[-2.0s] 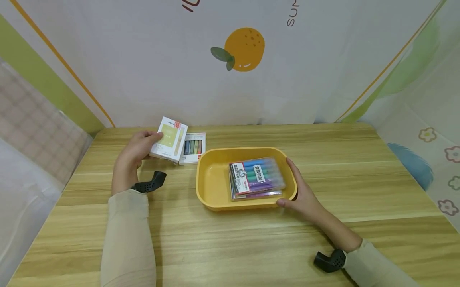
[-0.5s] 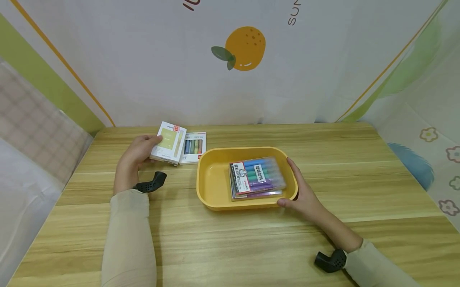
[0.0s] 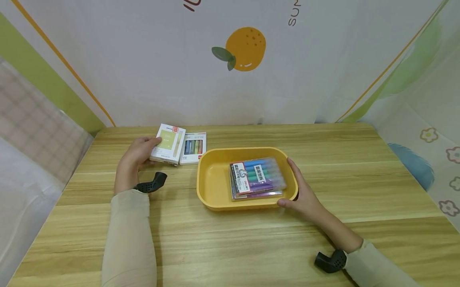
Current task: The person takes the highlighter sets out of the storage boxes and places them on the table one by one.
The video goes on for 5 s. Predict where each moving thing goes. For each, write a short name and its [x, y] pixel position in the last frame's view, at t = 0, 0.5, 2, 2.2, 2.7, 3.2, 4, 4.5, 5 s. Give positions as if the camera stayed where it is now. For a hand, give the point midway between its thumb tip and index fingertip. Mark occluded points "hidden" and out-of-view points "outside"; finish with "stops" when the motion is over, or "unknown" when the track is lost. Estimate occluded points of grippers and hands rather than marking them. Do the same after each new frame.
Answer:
left hand: [155, 139] [155, 141] [158, 146] [157, 148] [158, 150] [157, 147] [170, 133] [187, 133] [198, 137]

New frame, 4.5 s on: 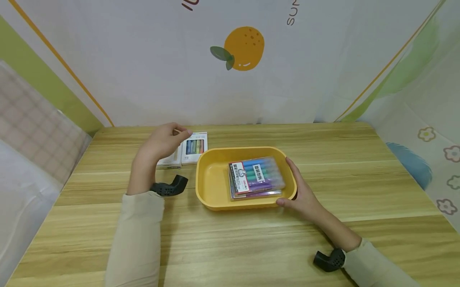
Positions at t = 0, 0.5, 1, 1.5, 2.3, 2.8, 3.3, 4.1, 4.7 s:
left hand: [185, 133] [196, 136] [208, 141] [218, 149] [226, 148] [229, 153] [232, 157] [239, 164] [237, 170]

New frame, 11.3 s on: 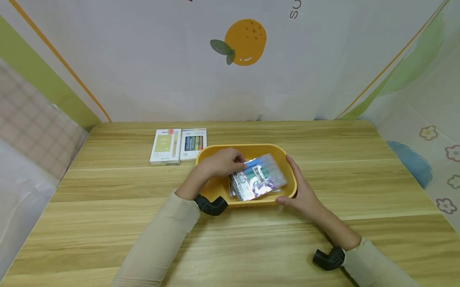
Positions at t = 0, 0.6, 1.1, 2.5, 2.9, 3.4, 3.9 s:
clear pack of blue, green and purple highlighters: [258, 177] [259, 177] [259, 177] [256, 182] [253, 180] [249, 172] [245, 165]
left hand: [243, 168] [244, 168] [244, 168] [246, 171] [243, 168] [238, 161] [234, 154]

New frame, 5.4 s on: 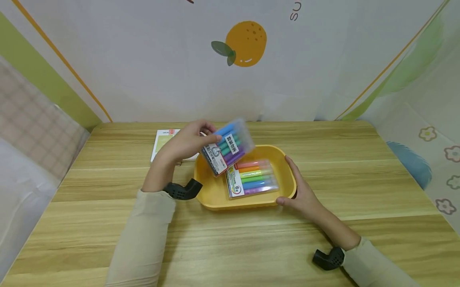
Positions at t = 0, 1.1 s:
clear pack of blue, green and purple highlighters: [227, 147] [215, 141]
left hand: [215, 136] [202, 130]

